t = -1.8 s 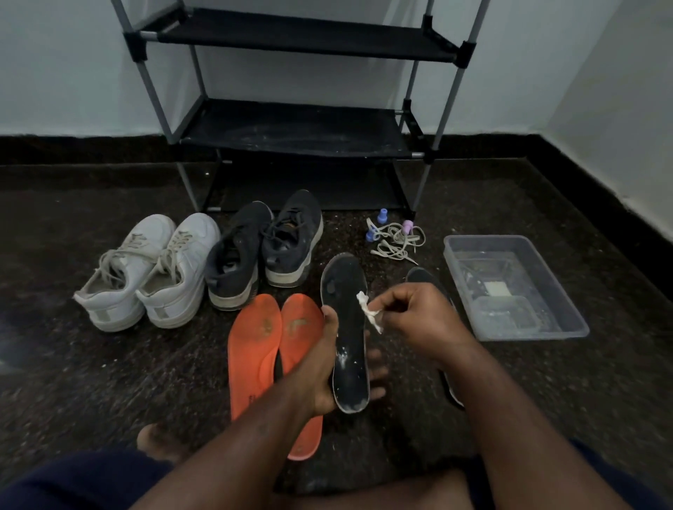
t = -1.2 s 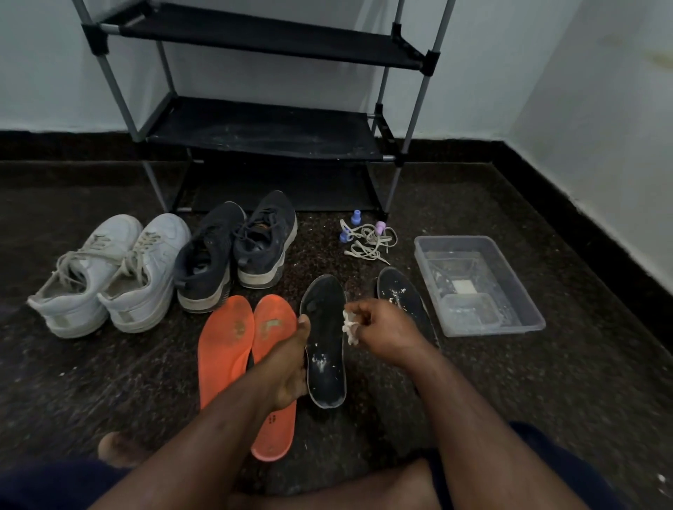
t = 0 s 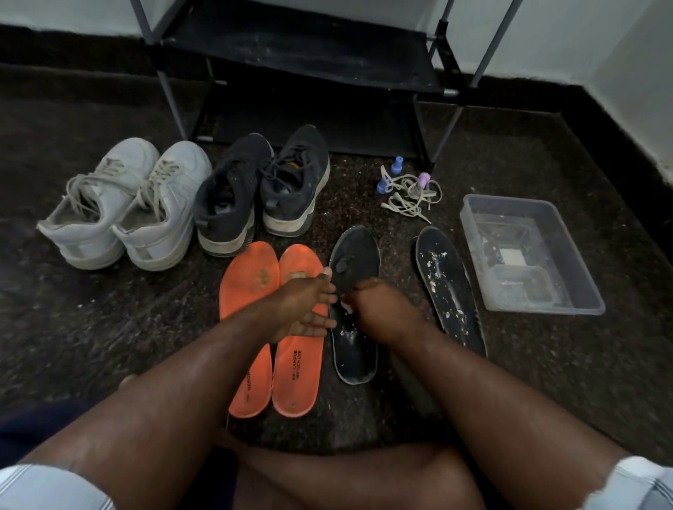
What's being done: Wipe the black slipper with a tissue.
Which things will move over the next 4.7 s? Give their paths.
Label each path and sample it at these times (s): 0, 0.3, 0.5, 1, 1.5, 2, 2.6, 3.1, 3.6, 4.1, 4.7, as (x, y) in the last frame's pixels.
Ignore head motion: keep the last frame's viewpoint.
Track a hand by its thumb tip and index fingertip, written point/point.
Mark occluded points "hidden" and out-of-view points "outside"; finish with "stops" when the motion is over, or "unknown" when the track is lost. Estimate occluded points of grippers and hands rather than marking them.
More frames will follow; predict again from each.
crumpled white tissue: (347, 305) (347, 311) (341, 324) (337, 322) (342, 320) (341, 322) (350, 329) hidden hidden hidden hidden
left hand: (331, 273)/(338, 290) (334, 275)/(338, 290) (333, 272)/(338, 290) (334, 269)/(338, 289) (333, 267)/(339, 290) (334, 269)/(340, 291) (329, 261)/(339, 293) stops
right hand: (353, 311)/(348, 308) (352, 315)/(353, 314) (346, 325)/(343, 320) (341, 317)/(347, 316) (341, 315)/(348, 314) (341, 321)/(348, 318) (352, 326)/(360, 326) (351, 332)/(349, 334) (357, 324)/(353, 324) (359, 316)/(358, 310) (367, 323)/(370, 322)

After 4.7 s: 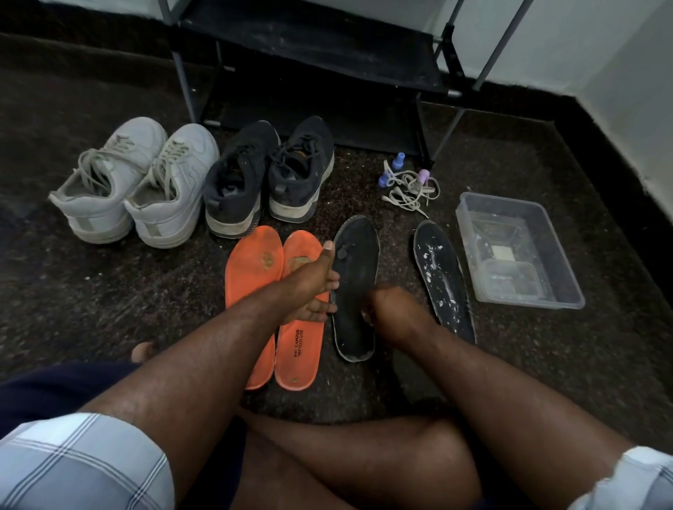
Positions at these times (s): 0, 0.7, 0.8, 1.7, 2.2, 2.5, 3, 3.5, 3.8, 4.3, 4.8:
crumpled white tissue: hidden hidden hidden (350, 284) (354, 268) (358, 263) (343, 265) (361, 258) (366, 262) (368, 259) (351, 266)
right hand: (367, 307)/(369, 306) (344, 324)/(347, 324) (344, 342)/(346, 343) (354, 296)/(350, 295) (362, 279)/(351, 266) (362, 287)/(357, 259) (346, 295)/(341, 263) (347, 284)/(347, 254) (351, 288)/(351, 256) (363, 293)/(363, 258) (351, 297)/(345, 266)

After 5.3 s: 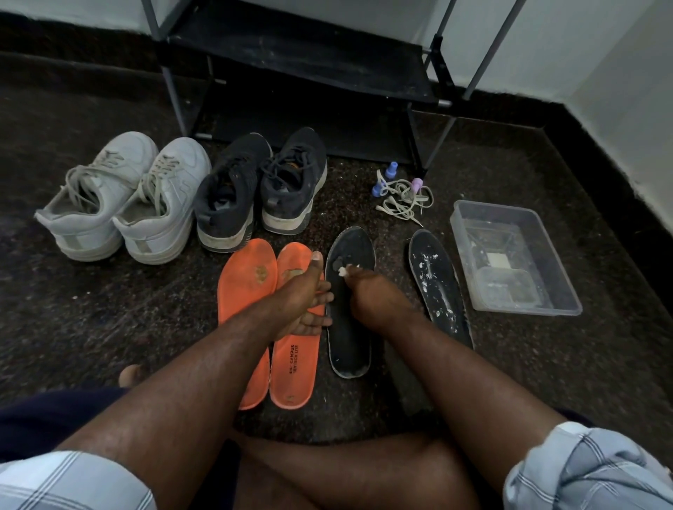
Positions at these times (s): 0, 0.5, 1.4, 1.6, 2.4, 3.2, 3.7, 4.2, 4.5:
crumpled white tissue: (343, 271) (335, 273) (351, 236) (352, 233) (344, 237) (333, 316) (326, 316) (329, 309) (329, 316)
right hand: (355, 292)/(346, 273) (340, 306)/(333, 275) (342, 264)/(344, 237) (350, 255)/(353, 230) (334, 264)/(337, 236) (332, 309)/(337, 309) (329, 311)/(330, 307) (332, 304)/(330, 300) (331, 310)/(333, 308)

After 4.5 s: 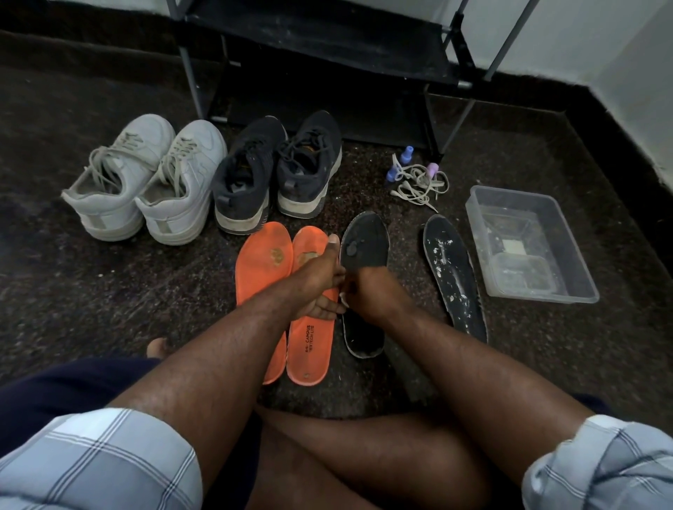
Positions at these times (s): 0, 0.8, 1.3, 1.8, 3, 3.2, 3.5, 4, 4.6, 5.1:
crumpled white tissue: (344, 299) (368, 310) (357, 328) hidden (374, 343) (375, 346) (378, 317) (369, 288) (365, 280) (362, 274)
right hand: (347, 292)/(348, 290) (367, 306)/(366, 300) (357, 323)/(363, 321) (355, 316)/(355, 316) (376, 335)/(378, 330) (378, 338)/(379, 330) (374, 309)/(379, 305) (371, 302)/(373, 303) (360, 287)/(363, 290) (363, 272)/(367, 270)

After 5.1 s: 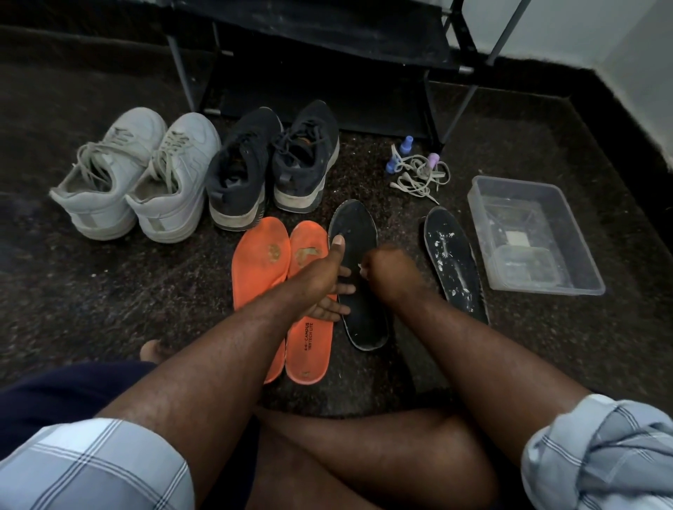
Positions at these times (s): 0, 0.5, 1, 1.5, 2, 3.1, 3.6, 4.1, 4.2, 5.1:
black insole with white specks: (459, 274) (459, 274) (459, 274) (460, 280) (436, 282) (407, 294) (409, 299) stops
crumpled white tissue: (362, 269) (426, 266) (471, 264) (463, 267) (444, 272) (434, 254) (420, 266) (427, 240) (415, 237) (398, 249)
left hand: (340, 236)/(349, 274) (359, 245)/(359, 265) (434, 283)/(436, 287) (438, 283)/(434, 278) (426, 284)/(432, 284) (385, 264)/(384, 260) (386, 270)/(387, 268) (390, 272)/(383, 262) (390, 271)/(384, 262) (381, 257)/(383, 266)
right hand: (363, 267)/(367, 266) (422, 267)/(424, 264) (474, 258)/(473, 256) (472, 259)/(470, 255) (446, 265)/(445, 268) (437, 257)/(432, 246) (422, 268)/(418, 259) (430, 241)/(423, 234) (420, 239)/(413, 231) (409, 249)/(406, 249)

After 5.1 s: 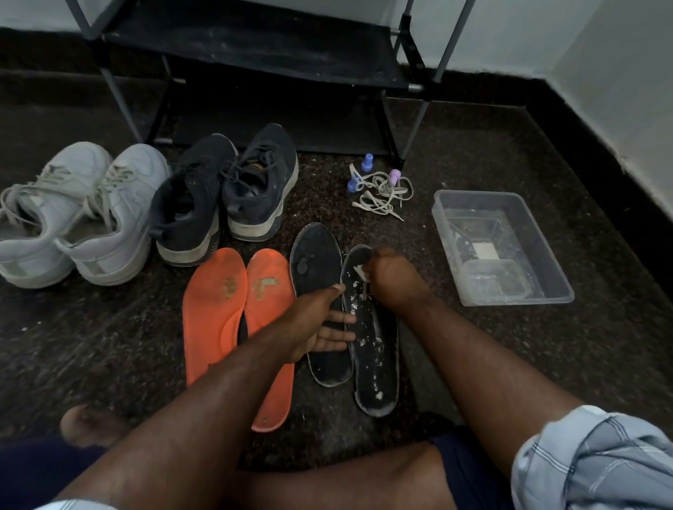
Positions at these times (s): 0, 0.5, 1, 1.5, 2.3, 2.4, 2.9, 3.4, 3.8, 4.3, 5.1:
crumpled white tissue: (361, 272) (362, 269) (362, 265) (352, 268) (347, 267) (364, 255) (364, 267) (369, 269) (367, 266) (302, 305) hidden
left hand: (340, 284)/(345, 291) (339, 282)/(345, 288) (340, 284)/(345, 290) (341, 282)/(344, 289) (341, 282)/(342, 289) (341, 283)/(343, 290) (343, 283)/(343, 291) (343, 283)/(344, 292) (335, 278)/(338, 281) (244, 327)/(244, 296) (242, 333)/(240, 311)
right hand: (372, 272)/(369, 272) (359, 279)/(360, 281) (367, 280)/(361, 270) (360, 287)/(350, 262) (351, 286)/(348, 258) (363, 277)/(363, 250) (367, 284)/(363, 260) (371, 286)/(365, 264) (370, 283)/(366, 261) (306, 305)/(287, 299) (275, 335)/(271, 328)

